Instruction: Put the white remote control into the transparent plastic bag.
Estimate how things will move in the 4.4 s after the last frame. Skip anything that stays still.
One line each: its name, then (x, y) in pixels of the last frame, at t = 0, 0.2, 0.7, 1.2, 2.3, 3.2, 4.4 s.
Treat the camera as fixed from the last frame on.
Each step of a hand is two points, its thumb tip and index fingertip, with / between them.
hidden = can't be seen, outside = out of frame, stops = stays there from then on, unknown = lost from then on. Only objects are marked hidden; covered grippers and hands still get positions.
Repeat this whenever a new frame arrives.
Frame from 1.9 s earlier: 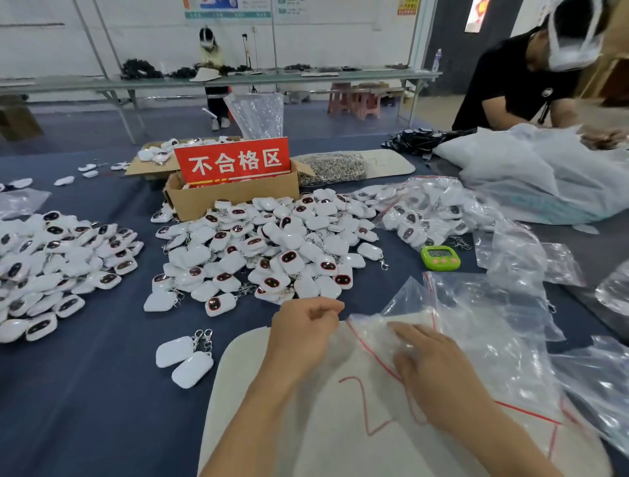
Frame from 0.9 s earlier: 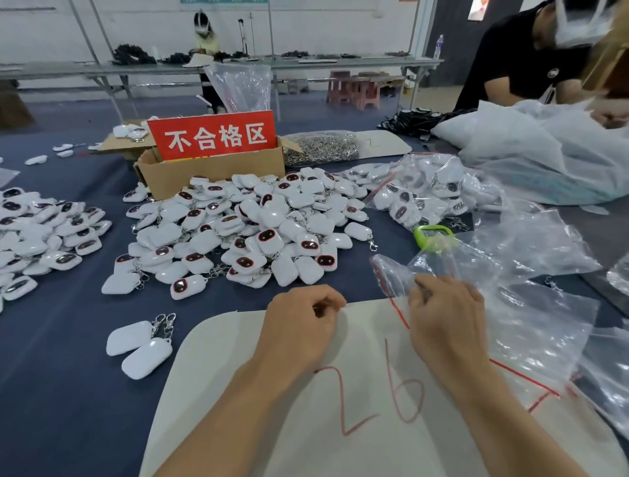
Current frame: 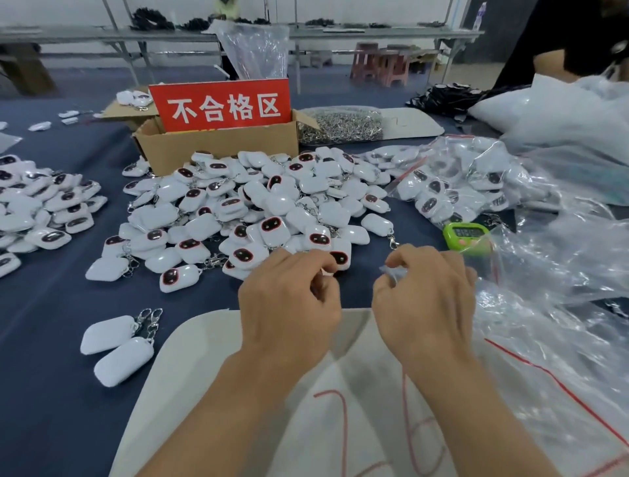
transparent zip bag with red strip: (395, 273) (388, 268) (367, 253) (321, 241) (232, 250) (256, 251) (256, 251)
white keychain remote control: (339, 255) (339, 255) (339, 255) hidden (344, 267) (348, 257) (352, 257)
left hand: (312, 273)/(329, 271) (327, 279)/(339, 285) (350, 283)/(358, 285) (281, 251)/(305, 230) (284, 296)/(299, 219) (348, 260)/(349, 238) (352, 254)/(353, 241)
right hand: (388, 275)/(385, 270) (370, 288)/(375, 290) (385, 258)/(374, 249) (370, 244)/(361, 246) (344, 270)/(343, 258) (352, 263)/(336, 253) (353, 276)/(347, 249)

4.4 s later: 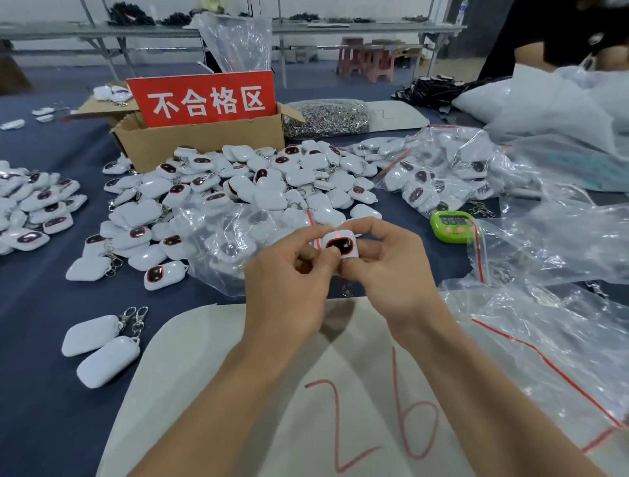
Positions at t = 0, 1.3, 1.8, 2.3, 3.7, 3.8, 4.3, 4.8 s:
transparent zip bag with red strip: (241, 244) (241, 244) (238, 239) (271, 244) (252, 227) (247, 218) (250, 258) (242, 261)
white keychain remote control: (339, 246) (335, 250) (366, 224) (344, 249) hidden hidden hidden hidden
white keychain remote control: (327, 251) (327, 251) (327, 251) (327, 251) (327, 251) (327, 251) (344, 259) (354, 248)
left hand: (339, 243)/(339, 229) (316, 231)/(319, 256) (304, 245)/(294, 186) (311, 285)/(297, 196) (267, 243)/(221, 162) (246, 230)/(206, 155) (334, 289)/(320, 210) (311, 282)/(319, 248)
right hand: (341, 266)/(334, 238) (336, 257)/(327, 249) (372, 229)/(366, 231) (351, 245)/(359, 250) (386, 239)/(363, 227) (358, 251)/(332, 231) (344, 272)/(340, 257) (342, 257)/(345, 262)

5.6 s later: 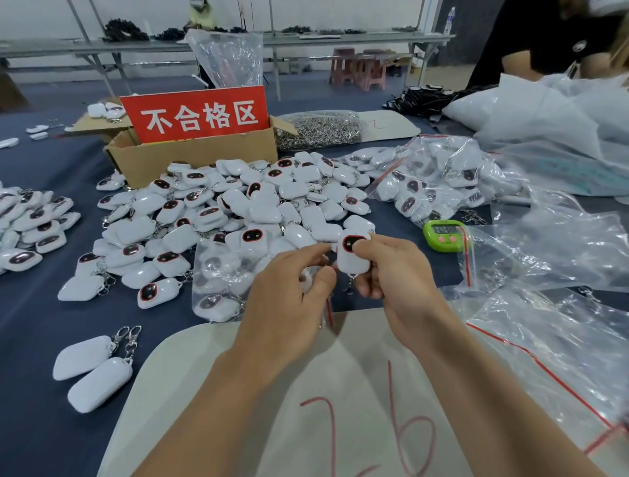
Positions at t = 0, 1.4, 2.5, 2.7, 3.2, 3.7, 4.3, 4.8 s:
transparent zip bag with red strip: (236, 275) (236, 275) (236, 275) (236, 275) (236, 275) (250, 268) (290, 247) (212, 195)
white keychain remote control: (354, 251) (329, 253) (336, 255) (338, 255) (333, 283) (342, 274) hidden hidden
white keychain remote control: (297, 279) (297, 279) (297, 279) (297, 279) (297, 279) (297, 279) (297, 279) (309, 286)
left hand: (325, 267)/(336, 244) (315, 270)/(318, 230) (344, 271)/(337, 235) (337, 261)/(337, 244) (320, 246)/(309, 305) (322, 273)/(305, 298) (267, 241)/(271, 277) (181, 152)/(191, 196)
right hand: (352, 248)/(344, 263) (335, 256)/(340, 248) (349, 241)/(349, 272) (350, 238)/(354, 271) (332, 268)/(324, 271) (347, 258)/(346, 265) (359, 261)/(344, 240) (308, 289)/(297, 278)

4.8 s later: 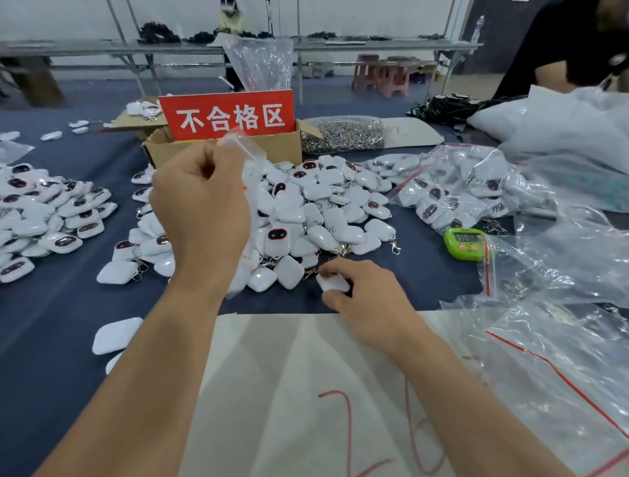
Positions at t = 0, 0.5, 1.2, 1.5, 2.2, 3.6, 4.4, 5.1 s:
transparent zip bag with red strip: (248, 192) (265, 261) stops
white keychain remote control: (332, 283) (392, 252) (365, 257) (360, 255) (366, 250) (356, 252) (371, 244) (378, 253)
left hand: (223, 151)/(231, 191) (382, 273)/(378, 250) (351, 246)/(365, 231) (355, 243)/(364, 234) (361, 244)/(360, 232) (348, 240)/(353, 234) (354, 252)/(353, 239) (374, 259)/(377, 233)
right hand: (328, 287)/(318, 276) (379, 264)/(384, 255) (368, 252)/(355, 267) (361, 249)/(344, 256) (361, 276)/(342, 247) (353, 251)/(342, 260) (375, 247)/(371, 235) (382, 241)/(367, 246)

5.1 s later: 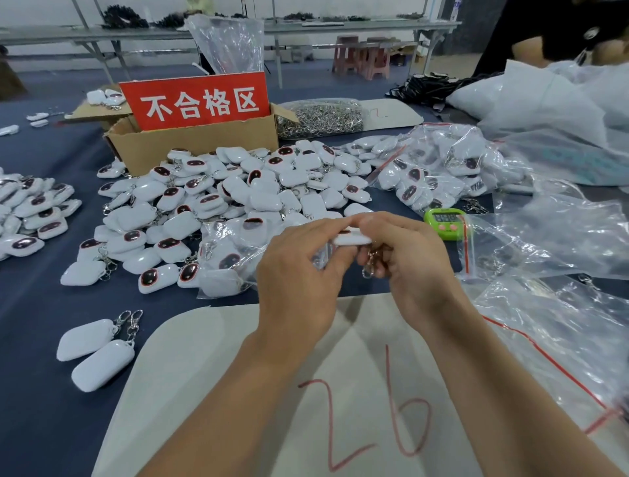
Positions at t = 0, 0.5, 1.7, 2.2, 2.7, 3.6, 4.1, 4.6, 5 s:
transparent zip bag with red strip: (241, 254) (241, 254) (272, 243) (248, 238) (279, 245) (247, 262) stops
left hand: (351, 244)/(352, 216) (319, 225)/(332, 241) (302, 228)/(319, 184) (324, 217)/(329, 171) (353, 247)/(362, 204) (335, 223)/(354, 216) (334, 226)/(348, 211) (337, 221)/(352, 217) (335, 224)/(340, 218)
right hand: (359, 226)/(344, 231) (344, 237)/(353, 246) (370, 230)/(353, 227) (307, 260)/(295, 234) (342, 241)/(339, 257) (350, 246)/(341, 230) (350, 242)/(345, 237) (348, 241)/(337, 235) (340, 250)/(336, 234)

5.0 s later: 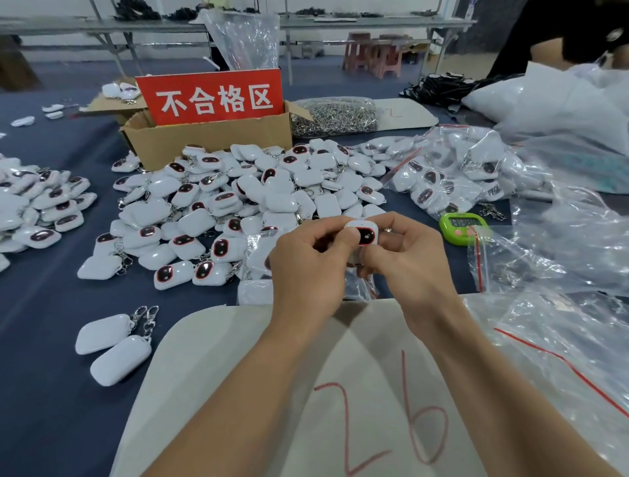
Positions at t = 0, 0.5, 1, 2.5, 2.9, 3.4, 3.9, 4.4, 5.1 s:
transparent zip bag with red strip: (263, 264) (263, 264) (263, 264) (263, 264) (263, 264) (289, 251) (309, 246) (349, 256) (438, 247)
white keychain remote control: (361, 237) (358, 240) (361, 235) (360, 236) (366, 236) (399, 228) (368, 253) (340, 276) hidden
left hand: (352, 227)/(357, 221) (350, 230)/(356, 224) (351, 228)/(351, 226) (345, 228)/(341, 262) (370, 242)/(363, 220) (375, 258)/(347, 281) (373, 255)/(368, 276) (256, 201)/(283, 200) (303, 276)/(313, 244)
right hand: (356, 253)/(352, 237) (360, 253)/(351, 238) (372, 248)/(362, 225) (375, 238)/(370, 242) (381, 229)/(376, 249) (404, 219)/(407, 234) (367, 246)/(376, 273) (400, 248)/(392, 222) (369, 277)/(366, 231)

